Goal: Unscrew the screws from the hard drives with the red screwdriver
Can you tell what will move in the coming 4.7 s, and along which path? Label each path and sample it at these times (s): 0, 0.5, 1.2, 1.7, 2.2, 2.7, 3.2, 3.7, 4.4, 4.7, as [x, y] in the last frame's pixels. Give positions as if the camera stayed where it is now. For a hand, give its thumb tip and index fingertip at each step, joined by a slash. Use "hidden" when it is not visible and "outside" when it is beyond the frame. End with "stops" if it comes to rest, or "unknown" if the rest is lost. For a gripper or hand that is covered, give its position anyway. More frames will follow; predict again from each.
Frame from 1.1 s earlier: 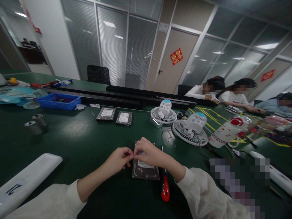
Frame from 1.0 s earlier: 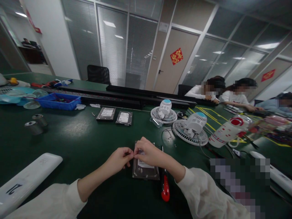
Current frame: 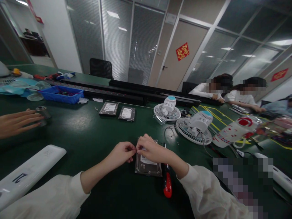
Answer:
red and black screwdriver: [167, 177] [167, 177] [167, 177] [167, 177] [167, 176] [190, 174] [163, 119] [158, 128] [155, 128] [154, 127]
left hand: [139, 151]/[135, 152] [138, 151]/[136, 152] [137, 155]/[136, 153] [137, 155]/[136, 152] [138, 158]/[138, 153] [139, 158]/[138, 153] [139, 157]/[137, 153] [139, 155]/[137, 153] stops
right hand: [138, 152]/[138, 154] [138, 151]/[138, 154] [138, 151]/[138, 152] [147, 144]/[147, 147] [178, 190]/[160, 184] [192, 176]/[183, 163] [160, 115]/[168, 101] [153, 126]/[159, 112] [150, 126]/[155, 114] [148, 127]/[151, 112]

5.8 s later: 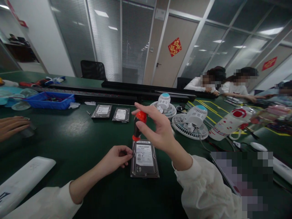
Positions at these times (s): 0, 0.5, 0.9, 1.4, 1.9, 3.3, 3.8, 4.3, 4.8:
right hand: [138, 123]/[132, 108] [136, 124]/[131, 111] [135, 125]/[131, 112] [138, 123]/[131, 110] [137, 123]/[131, 109] [139, 125]/[132, 108] [141, 124]/[132, 111] [137, 127]/[134, 114] [141, 124]/[134, 109]

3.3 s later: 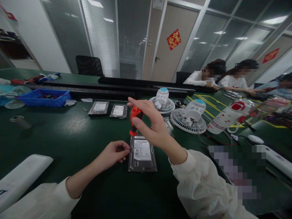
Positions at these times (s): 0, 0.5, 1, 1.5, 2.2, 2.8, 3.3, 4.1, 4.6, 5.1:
right hand: [134, 119]/[126, 101] [136, 118]/[126, 105] [132, 121]/[128, 108] [136, 118]/[128, 103] [133, 120]/[127, 104] [136, 118]/[127, 104] [135, 118]/[127, 103] [132, 122]/[125, 107] [138, 118]/[128, 103] [134, 120]/[128, 106]

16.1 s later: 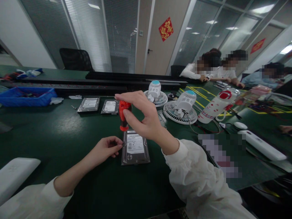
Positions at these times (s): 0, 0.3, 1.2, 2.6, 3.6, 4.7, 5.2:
right hand: [126, 110]/[114, 99] [127, 109]/[113, 98] [121, 113]/[118, 101] [120, 113]/[115, 100] [121, 112]/[113, 100] [122, 111]/[114, 98] [127, 110]/[112, 98]

